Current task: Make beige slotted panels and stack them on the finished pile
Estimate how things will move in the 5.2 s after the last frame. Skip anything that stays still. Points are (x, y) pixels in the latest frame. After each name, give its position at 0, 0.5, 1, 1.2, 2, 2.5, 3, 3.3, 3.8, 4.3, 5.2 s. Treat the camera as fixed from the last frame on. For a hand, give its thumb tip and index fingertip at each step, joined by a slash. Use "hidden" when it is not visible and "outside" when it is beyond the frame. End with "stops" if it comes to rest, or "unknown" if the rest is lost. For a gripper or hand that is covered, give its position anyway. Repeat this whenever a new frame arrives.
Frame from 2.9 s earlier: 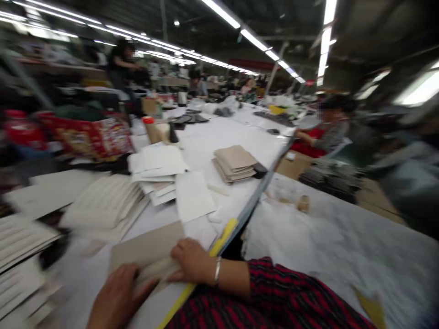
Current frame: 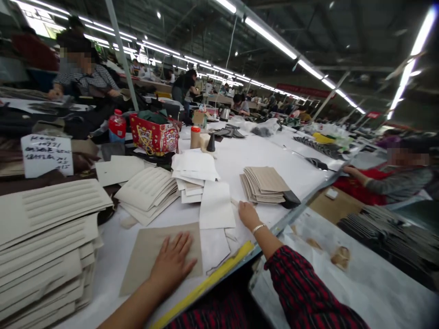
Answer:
beige slotted panel: (162, 258) (167, 252) (166, 253) (164, 257) (161, 256) (149, 265) (149, 265) (151, 266) (153, 266) stops
cream flat creasing tool: (237, 204) (233, 211) (206, 241) (213, 243) (222, 248) (198, 234) (192, 236) (163, 224) (170, 231) (181, 238) (169, 240)
left hand: (193, 260)/(194, 239) (173, 257)/(170, 234) (174, 253)/(169, 233) (144, 254)/(151, 236) (173, 256)/(173, 238) (165, 312)/(174, 279) (167, 311)/(175, 279) (167, 312)/(174, 279) (159, 314)/(161, 276) (159, 313)/(153, 270) (159, 313)/(147, 268)
right hand: (242, 210)/(241, 203) (228, 206)/(223, 216) (193, 241)/(199, 247) (192, 249)/(192, 250) (204, 248)/(200, 257) (183, 241)/(185, 246) (174, 248)/(180, 252) (149, 237)/(154, 239) (152, 242)/(159, 242) (161, 250)/(167, 251) (148, 251)/(154, 253)

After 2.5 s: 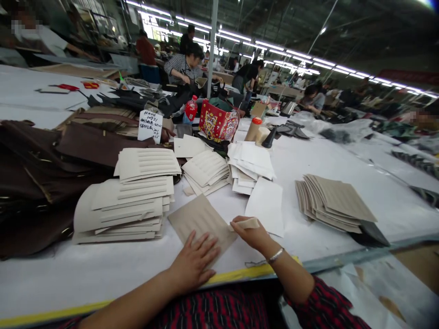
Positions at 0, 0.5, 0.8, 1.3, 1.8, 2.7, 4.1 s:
cream flat creasing tool: (246, 224) (237, 222) (213, 202) (217, 210) (225, 220) (215, 217) (196, 210)
left hand: (211, 274)/(221, 252) (210, 274)/(220, 252) (211, 275)/(220, 252) (205, 272)/(210, 243) (204, 271)/(204, 236) (205, 272)/(200, 232) (197, 268)/(184, 223)
right hand: (236, 224)/(235, 230) (225, 226)/(229, 232) (206, 208)/(209, 211) (208, 213)/(212, 216) (214, 223)/(217, 226) (205, 219)/(207, 223) (186, 215)/(190, 219)

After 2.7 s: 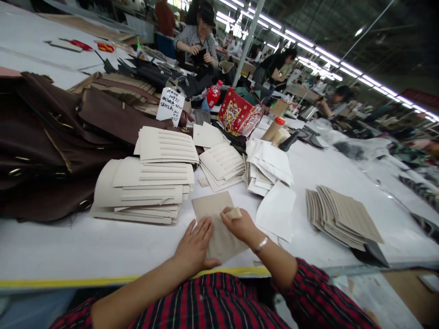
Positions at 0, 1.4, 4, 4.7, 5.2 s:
beige slotted panel: (219, 227) (215, 222) (271, 218) (365, 215) (365, 215)
cream flat creasing tool: (233, 214) (215, 204) (324, 242) (312, 226) (307, 220)
left hand: (216, 264)/(214, 225) (209, 260)/(200, 214) (283, 237)/(259, 204) (267, 188)/(271, 179) (234, 179)/(234, 166)
right hand: (222, 214)/(223, 218) (205, 208)/(207, 211) (313, 241)/(313, 247) unknown

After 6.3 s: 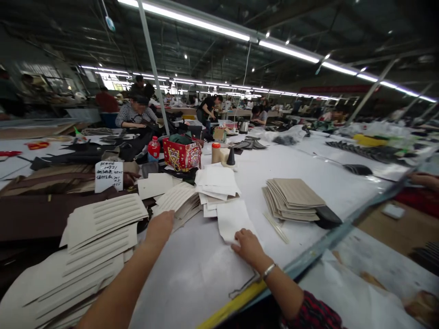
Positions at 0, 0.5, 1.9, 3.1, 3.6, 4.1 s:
beige sheet with white back: (235, 220) (233, 228) (278, 233) hidden hidden (171, 226)
cream ribbed backing board: (174, 202) (189, 258) stops
left hand: (170, 220)/(174, 217) (165, 304)/(175, 294) (241, 261)/(247, 259) outside/(222, 308) unknown
right hand: (236, 246)/(237, 241) (240, 252)/(242, 247) outside (227, 234)/(224, 230) (227, 266)/(233, 265) (219, 255)/(224, 259)

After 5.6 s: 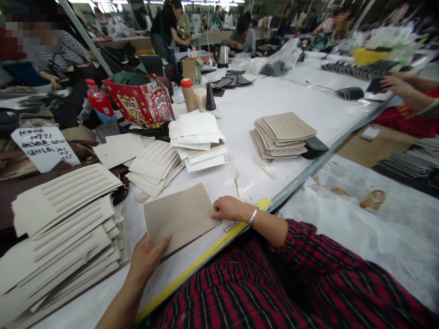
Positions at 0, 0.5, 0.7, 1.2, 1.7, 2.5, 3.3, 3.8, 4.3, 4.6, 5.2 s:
left hand: (169, 234)/(163, 225) (162, 244)/(162, 235) (159, 246)/(159, 238) (159, 247)/(157, 233) (212, 237)/(218, 226) (214, 223)/(217, 225) (214, 221)/(211, 221) (215, 221)/(212, 221) (214, 220)/(211, 221) (214, 222)/(211, 221) (212, 221)/(214, 212)
right hand: (213, 217)/(218, 214) (212, 217)/(218, 216) (212, 217)/(219, 217) (212, 217)/(219, 217) (212, 217)/(217, 214) (212, 206)/(214, 206) (207, 200)/(209, 197) (208, 199)/(209, 197) (210, 197)/(209, 198) (211, 198)/(209, 198) (208, 188)/(209, 190)

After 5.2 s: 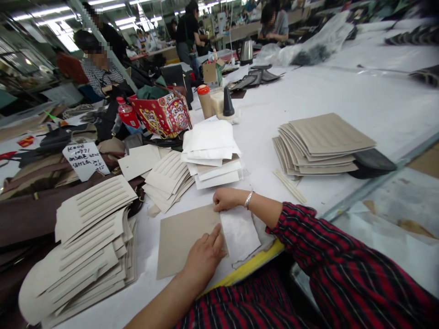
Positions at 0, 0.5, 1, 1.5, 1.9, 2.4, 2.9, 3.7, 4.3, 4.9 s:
left hand: (219, 251)/(222, 240) (222, 252)/(223, 241) (182, 289)/(193, 271) (158, 295)/(167, 279) (187, 276)/(195, 266) (171, 290)/(175, 274) (186, 266)/(181, 263) (184, 247)/(181, 240) (172, 239)/(170, 233) (185, 234)/(182, 221)
right hand: (218, 211)/(219, 212) (214, 200)/(216, 195) (212, 279)/(199, 270) (220, 263)/(211, 260) (202, 223)/(196, 218) (210, 270)/(200, 265) (201, 262)/(202, 257) (200, 240)/(198, 235) (203, 227)/(204, 225) (191, 227)/(191, 218)

